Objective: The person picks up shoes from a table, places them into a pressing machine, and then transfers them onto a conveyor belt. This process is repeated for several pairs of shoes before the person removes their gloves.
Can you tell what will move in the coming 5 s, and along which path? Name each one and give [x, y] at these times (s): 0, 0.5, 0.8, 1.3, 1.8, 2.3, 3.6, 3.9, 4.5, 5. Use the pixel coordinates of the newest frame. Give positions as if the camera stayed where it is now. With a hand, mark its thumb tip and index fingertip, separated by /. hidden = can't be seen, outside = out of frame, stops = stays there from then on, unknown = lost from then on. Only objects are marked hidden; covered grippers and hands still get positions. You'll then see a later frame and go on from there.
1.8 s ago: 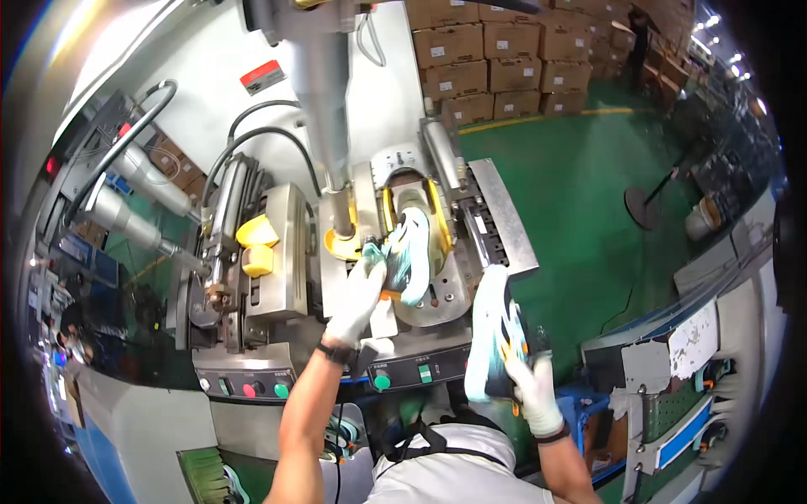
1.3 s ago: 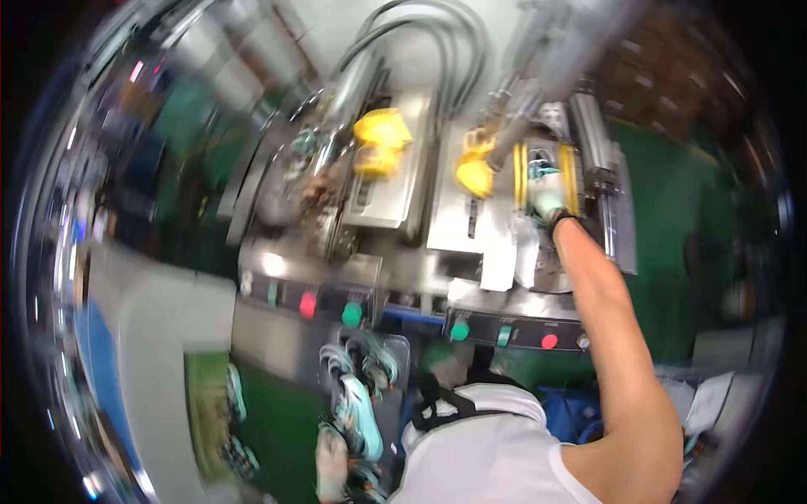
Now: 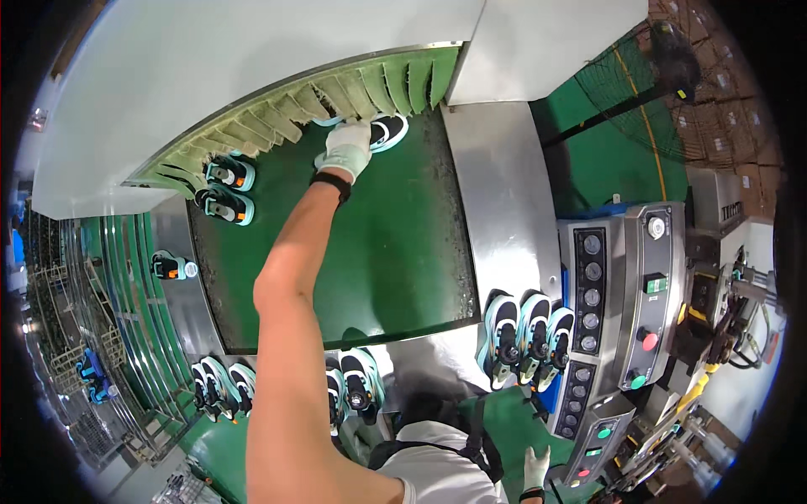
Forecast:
black and turquoise sneaker: [376, 134] [521, 396] [622, 480] [678, 480] [691, 467] [678, 453] [694, 248] [709, 274] [718, 317] [718, 317]
black and turquoise sneaker: hidden hidden hidden [747, 374] [747, 374] [717, 286] [484, 353] [498, 332] [464, 340] [411, 344]
left hand: [367, 156]/[359, 134] [476, 369]/[465, 344] [570, 428]/[593, 401] [621, 367]/[636, 341] [709, 313]/[721, 294] [687, 257]/[694, 232] [454, 353]/[434, 340] [472, 342]/[452, 326] [464, 351]/[442, 329] [418, 352]/[396, 333]
right hand: [529, 448]/[547, 442] [521, 413]/[525, 402] [576, 444]/[562, 414] [642, 463]/[652, 428] [646, 456]/[650, 422] [626, 466]/[629, 437] [683, 235]/[682, 235] [689, 245]/[691, 252] [574, 348]/[610, 323] [504, 340]/[521, 329]

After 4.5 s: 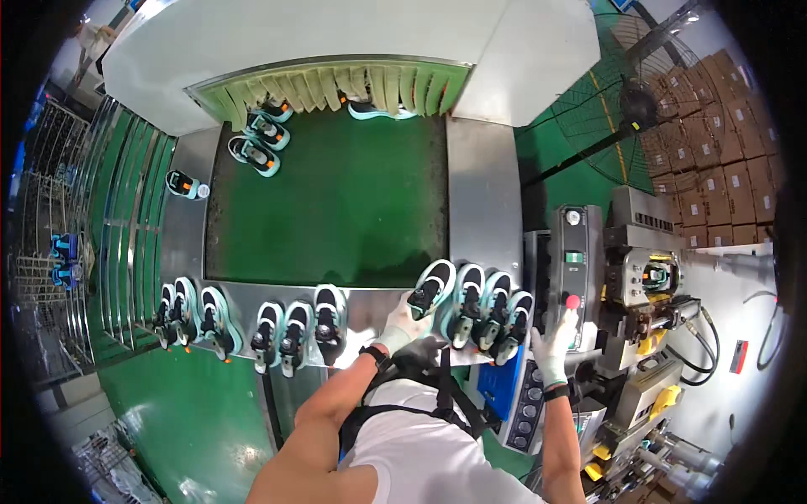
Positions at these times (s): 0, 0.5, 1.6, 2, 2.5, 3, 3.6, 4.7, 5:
black and turquoise sneaker: [465, 305] [459, 307] outside outside hidden hidden hidden outside outside
black and turquoise sneaker: [431, 290] [386, 280] outside outside hidden hidden hidden outside outside
black and turquoise sneaker: [255, 155] [255, 155] [255, 155] [255, 155] [255, 155] [255, 155] [323, 212] outside outside
left hand: [427, 315]/[410, 294] [386, 302]/[369, 285] outside outside [447, 284]/[443, 274] [254, 184]/[225, 175] [312, 216]/[309, 206] [609, 415]/[619, 400] [620, 415]/[618, 405]
right hand: [530, 332]/[564, 308] [465, 308]/[481, 307] outside outside [470, 454]/[482, 451] [452, 430]/[463, 429] [426, 352]/[447, 340] [495, 503]/[487, 493] outside/[516, 502]

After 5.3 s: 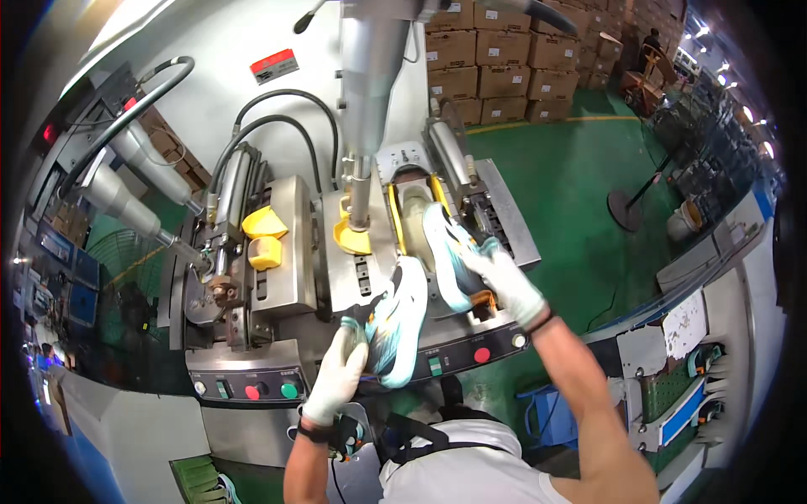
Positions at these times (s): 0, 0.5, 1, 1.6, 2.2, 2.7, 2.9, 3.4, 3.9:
black and turquoise sneaker: [393, 321] [319, 484] [322, 456] [327, 464] stops
black and turquoise sneaker: hidden hidden hidden hidden [217, 261] [217, 261] [217, 261] [217, 261] [240, 257]
black and turquoise sneaker: [454, 257] [429, 200] hidden hidden [419, 191] stops
black and turquoise sneaker: [229, 495] [229, 495] [229, 495] [233, 490] [293, 490] [295, 438] [334, 392] [322, 348] [341, 346]
left hand: [367, 347]/[359, 325] [324, 492]/[315, 488] [347, 455]/[331, 458] [239, 491]/[229, 488] [280, 490]/[286, 492] [281, 430]/[264, 406] [277, 400]/[260, 378] [220, 299]/[212, 284] [253, 266]/[232, 252]
right hand: [471, 259]/[476, 254] [427, 209]/[432, 211] [414, 358]/[399, 326] [351, 417]/[353, 389] [322, 433]/[324, 414] [327, 435]/[318, 425] [382, 400]/[359, 382] [367, 368]/[353, 344] [376, 387]/[374, 349]

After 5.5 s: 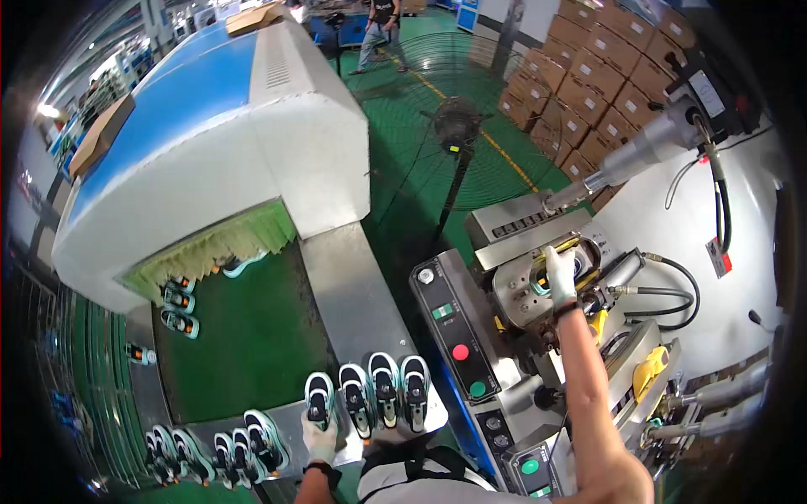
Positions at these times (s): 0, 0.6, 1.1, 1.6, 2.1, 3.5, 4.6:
black and turquoise sneaker: [356, 399] [356, 399] [347, 411] outside hidden hidden hidden
black and turquoise sneaker: [320, 403] [306, 410] [283, 397] outside hidden hidden hidden
black and turquoise sneaker: [564, 265] [509, 280] [509, 280] hidden hidden hidden hidden
black and turquoise sneaker: [180, 324] [180, 324] [180, 324] [180, 324] [180, 324] [180, 324] [465, 491]
left hand: [332, 422]/[309, 412] [313, 426]/[303, 415] [288, 418]/[282, 406] outside unknown
right hand: [546, 254]/[554, 250] [363, 416]/[370, 385] [352, 417]/[374, 410] outside unknown

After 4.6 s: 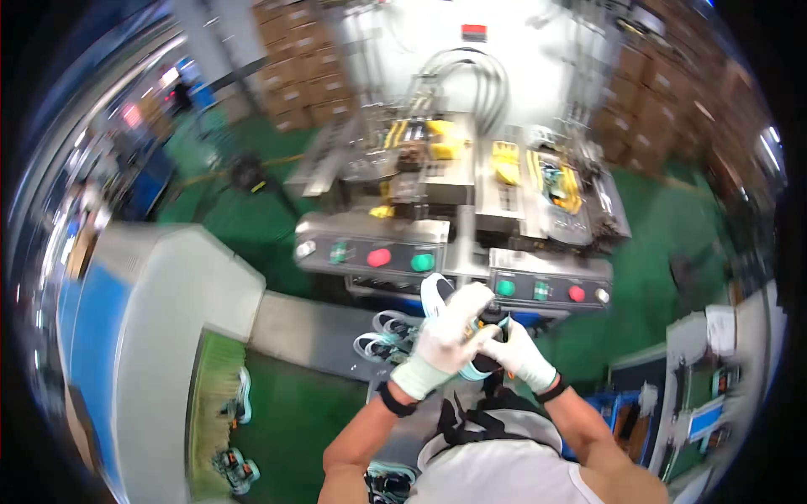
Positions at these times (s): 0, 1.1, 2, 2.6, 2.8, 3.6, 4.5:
black and turquoise sneaker: [552, 180] [558, 184] [373, 398] [386, 386] stops
black and turquoise sneaker: [460, 325] [629, 244] [545, 171] hidden hidden [567, 159] [567, 159]
black and turquoise sneaker: [240, 401] [240, 401] [240, 401] [240, 401] [246, 398] [379, 368] [499, 237]
left hand: [489, 330]/[488, 298] [540, 183]/[536, 185] [392, 409]/[367, 410] [307, 394]/[295, 390] [254, 398]/[241, 394] [370, 405]/[364, 390] [373, 181]/[364, 171]
right hand: [477, 343]/[478, 327] [620, 286]/[616, 278] [546, 183]/[545, 184] [532, 311]/[531, 276] [553, 364]/[564, 352] [433, 383]/[433, 381] [520, 257]/[502, 243]

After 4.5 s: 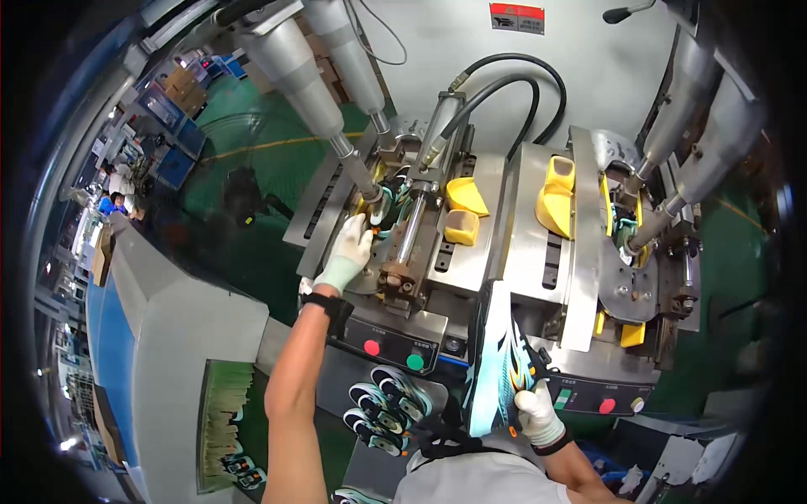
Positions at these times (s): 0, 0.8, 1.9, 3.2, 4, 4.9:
black and turquoise sneaker: [388, 202] [395, 208] [361, 459] [342, 456] outside hidden
black and turquoise sneaker: [501, 359] [496, 367] [405, 218] hidden hidden hidden
left hand: [369, 233]/[362, 216] [398, 202]/[378, 188] [378, 458]/[362, 462] [351, 469]/[351, 467] outside [329, 443]/[331, 442]
right hand: [513, 398]/[506, 356] [501, 399]/[509, 363] [407, 211]/[413, 204] [372, 441]/[388, 421] unknown

